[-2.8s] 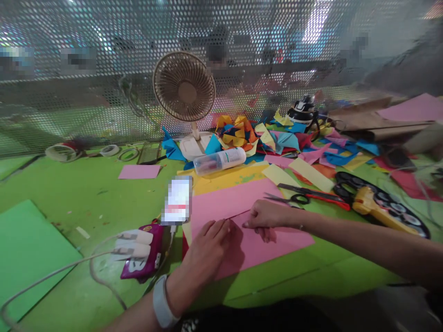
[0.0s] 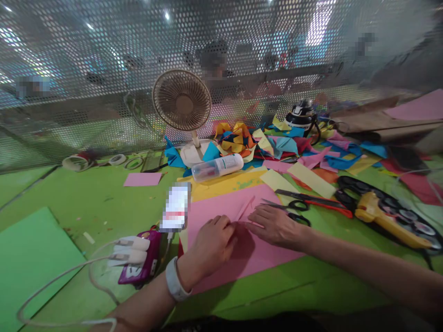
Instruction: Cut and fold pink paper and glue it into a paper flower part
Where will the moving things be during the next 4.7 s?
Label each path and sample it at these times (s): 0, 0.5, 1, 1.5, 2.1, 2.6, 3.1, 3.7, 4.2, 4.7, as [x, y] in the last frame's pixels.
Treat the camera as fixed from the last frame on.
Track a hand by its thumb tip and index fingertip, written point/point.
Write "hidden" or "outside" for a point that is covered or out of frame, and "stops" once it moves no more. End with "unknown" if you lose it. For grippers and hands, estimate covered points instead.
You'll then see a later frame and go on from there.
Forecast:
left hand: [237, 237]/[236, 236] [235, 235]/[242, 229] [239, 237]/[244, 233] [244, 242]/[249, 225] [246, 255]/[247, 230] [250, 255]/[249, 223] stops
right hand: [254, 228]/[246, 226] [252, 225]/[246, 222] [254, 220]/[250, 222] [251, 221]/[252, 223] [251, 216]/[253, 218] [252, 215]/[253, 217] [250, 216]/[252, 216] [250, 216]/[252, 217] [251, 216]/[252, 216] [255, 228]/[248, 214]

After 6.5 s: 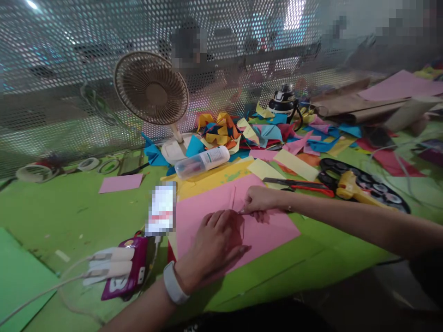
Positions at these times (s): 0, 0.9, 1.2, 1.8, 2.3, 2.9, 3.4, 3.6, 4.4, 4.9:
folded pink paper piece: [237, 214] [237, 216] [237, 215] [238, 215] [236, 216] [233, 228] [233, 221] [234, 222] [231, 221] [231, 220]
left hand: [249, 250]/[242, 220] [237, 215]/[230, 217] [230, 218]/[231, 214] [228, 220]/[235, 219] [231, 216]/[229, 215] [223, 258]/[232, 243] [236, 252]/[239, 243] [234, 249]/[236, 238] [233, 244]/[233, 233] [234, 244]/[233, 236]
right hand: [238, 217]/[252, 216] [245, 215]/[253, 217] [243, 216]/[254, 218] [241, 210]/[251, 216] [244, 218]/[250, 222] [240, 231]/[244, 220] [238, 219]/[238, 215] [241, 223]/[245, 215] [238, 217]/[235, 213] [244, 219]/[240, 224]

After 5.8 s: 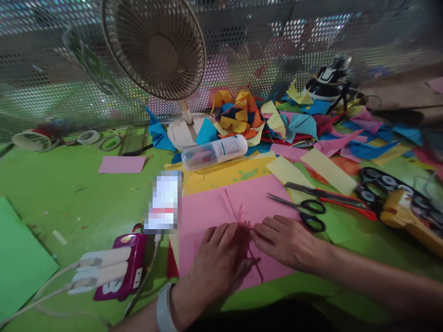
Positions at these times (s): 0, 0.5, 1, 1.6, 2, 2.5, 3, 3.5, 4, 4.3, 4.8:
left hand: [253, 260]/[249, 234] [260, 265]/[249, 233] [259, 263]/[252, 231] [259, 263]/[252, 229] [257, 262]/[249, 228] [253, 261]/[250, 229] [260, 267]/[246, 243] [261, 268]/[248, 243] [261, 267]/[244, 243] [260, 267]/[244, 242] [253, 257]/[246, 234]
right hand: [261, 238]/[255, 239] [264, 239]/[255, 236] [261, 249]/[260, 245] [261, 246]/[260, 242] [257, 249]/[254, 237] [252, 252]/[250, 226] [251, 230]/[261, 243] [254, 230]/[258, 239] [256, 230]/[262, 241] [261, 232]/[268, 241] [254, 230]/[261, 240]

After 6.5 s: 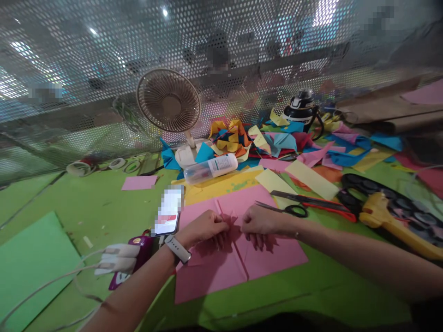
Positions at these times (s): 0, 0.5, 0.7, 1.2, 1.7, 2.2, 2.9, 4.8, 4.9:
folded pink paper piece: [233, 231] [226, 232] [225, 231] [225, 229] [229, 229] [229, 229] [229, 231] hidden [220, 226]
left hand: [230, 230]/[226, 242] [216, 213]/[211, 229] [214, 214]/[211, 230] [216, 218]/[213, 232] [216, 221]/[218, 223] [217, 223]/[220, 225] [219, 241]/[215, 254] unknown
right hand: [247, 235]/[249, 242] [241, 235]/[242, 228] [243, 231]/[241, 229] [241, 231]/[242, 227] [243, 230]/[245, 229] [241, 224]/[242, 229] [256, 213]/[251, 216] [236, 246]/[230, 244] [236, 251]/[222, 248]

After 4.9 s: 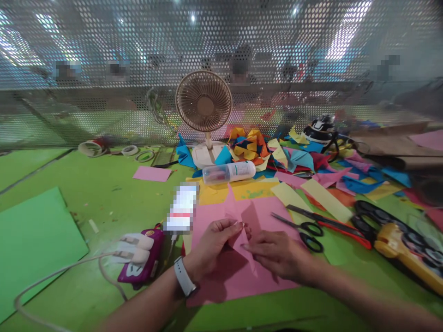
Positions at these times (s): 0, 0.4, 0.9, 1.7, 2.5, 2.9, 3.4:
right hand: [258, 257]/[245, 251] [256, 261]/[244, 259] [251, 247]/[248, 246] [251, 238]/[256, 247] [253, 233]/[257, 244] stops

